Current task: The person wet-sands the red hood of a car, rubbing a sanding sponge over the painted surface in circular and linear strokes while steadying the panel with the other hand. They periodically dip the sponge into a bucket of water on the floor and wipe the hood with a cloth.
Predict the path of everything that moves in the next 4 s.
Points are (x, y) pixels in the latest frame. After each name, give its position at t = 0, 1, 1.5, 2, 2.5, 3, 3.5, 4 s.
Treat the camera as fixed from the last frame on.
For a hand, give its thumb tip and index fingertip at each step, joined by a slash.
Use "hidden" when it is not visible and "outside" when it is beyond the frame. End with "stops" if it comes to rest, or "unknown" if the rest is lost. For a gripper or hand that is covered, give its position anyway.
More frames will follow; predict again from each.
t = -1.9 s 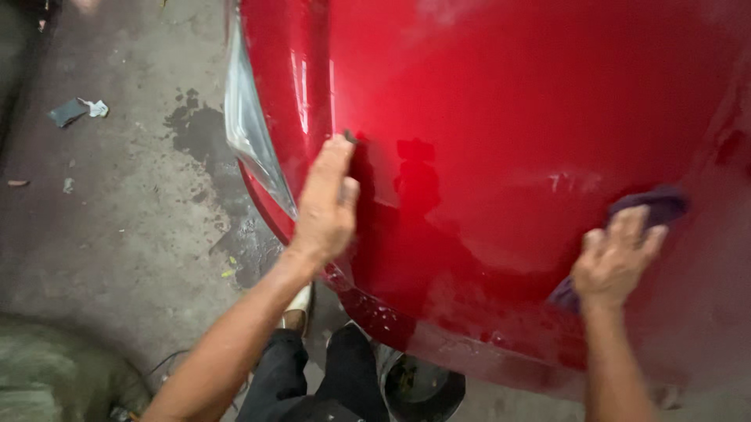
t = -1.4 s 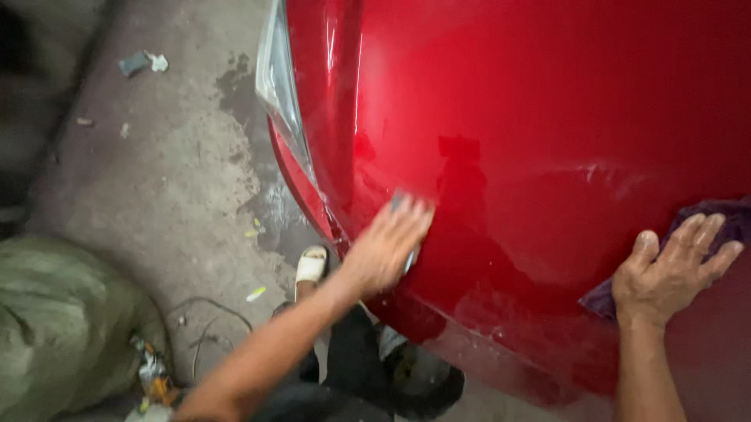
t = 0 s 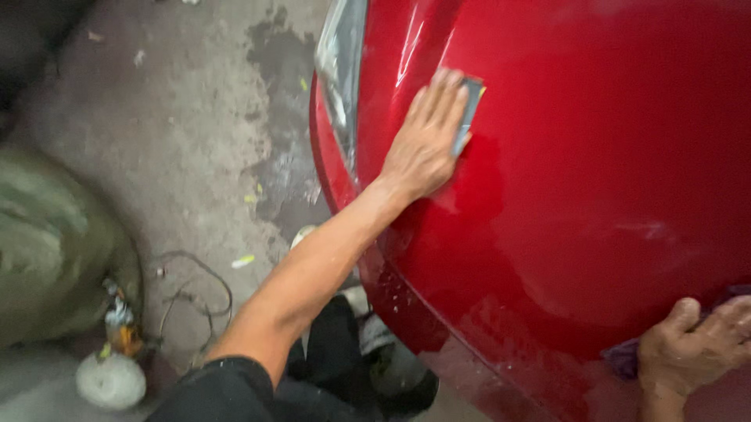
grey sanding sponge: (462, 113) outside (484, 58) (481, 65) outside outside outside (467, 202)
left hand: (465, 136)/(459, 89) outside (486, 64)/(495, 13) (471, 54)/outside outside outside outside (462, 212)/(498, 192)

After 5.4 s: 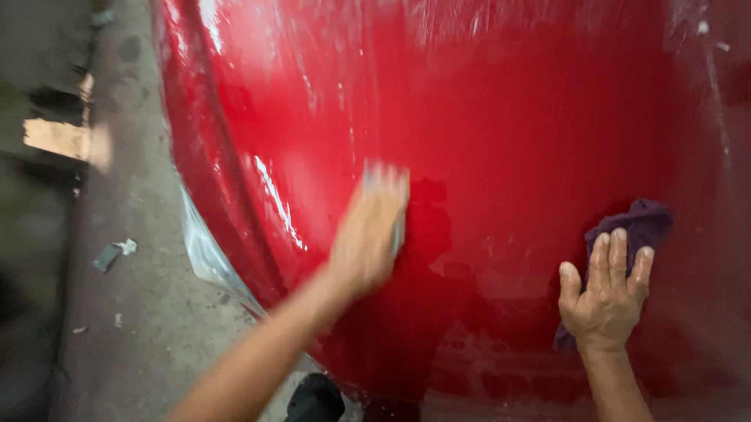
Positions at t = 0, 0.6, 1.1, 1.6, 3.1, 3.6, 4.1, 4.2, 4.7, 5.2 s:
grey sanding sponge: (391, 211) (411, 62) (412, 171) (419, 382) (375, 378) (342, 290) (369, 305) (366, 246) (398, 287) (406, 330)
left hand: (396, 209)/(402, 172) (414, 84)/(419, 49) (408, 190)/(422, 156) (428, 386)/(440, 358) (383, 378)/(359, 349) (348, 306)/(326, 280) (367, 324)/(359, 290) (370, 277)/(356, 245) (392, 294)/(394, 262) (401, 334)/(416, 303)
right hand: (566, 262)/(607, 241) (566, 268)/(605, 247) (565, 266)/(603, 242) (565, 252)/(605, 223) unknown

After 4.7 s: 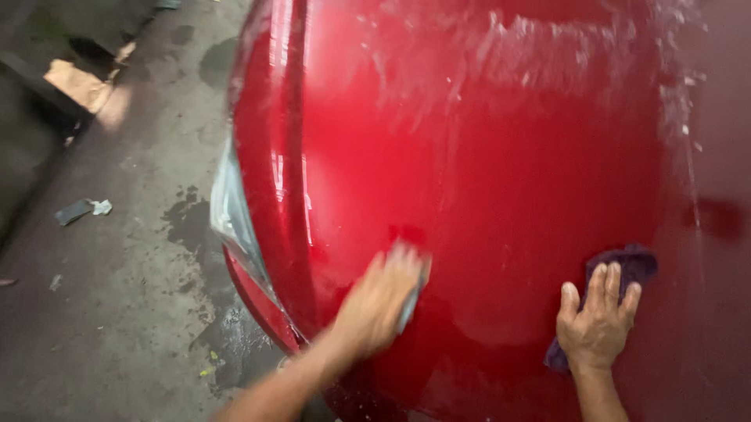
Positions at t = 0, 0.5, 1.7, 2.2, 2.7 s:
grey sanding sponge: (411, 291) (408, 338) (421, 354) (414, 303) (453, 123)
left hand: (403, 297)/(414, 265) (401, 341)/(424, 311) (411, 347)/(438, 315) (414, 291)/(429, 259) (449, 146)/(457, 114)
right hand: (568, 286)/(607, 270) (561, 286)/(598, 271) (549, 290)/(583, 275) (547, 290)/(581, 274) (555, 296)/(590, 283)

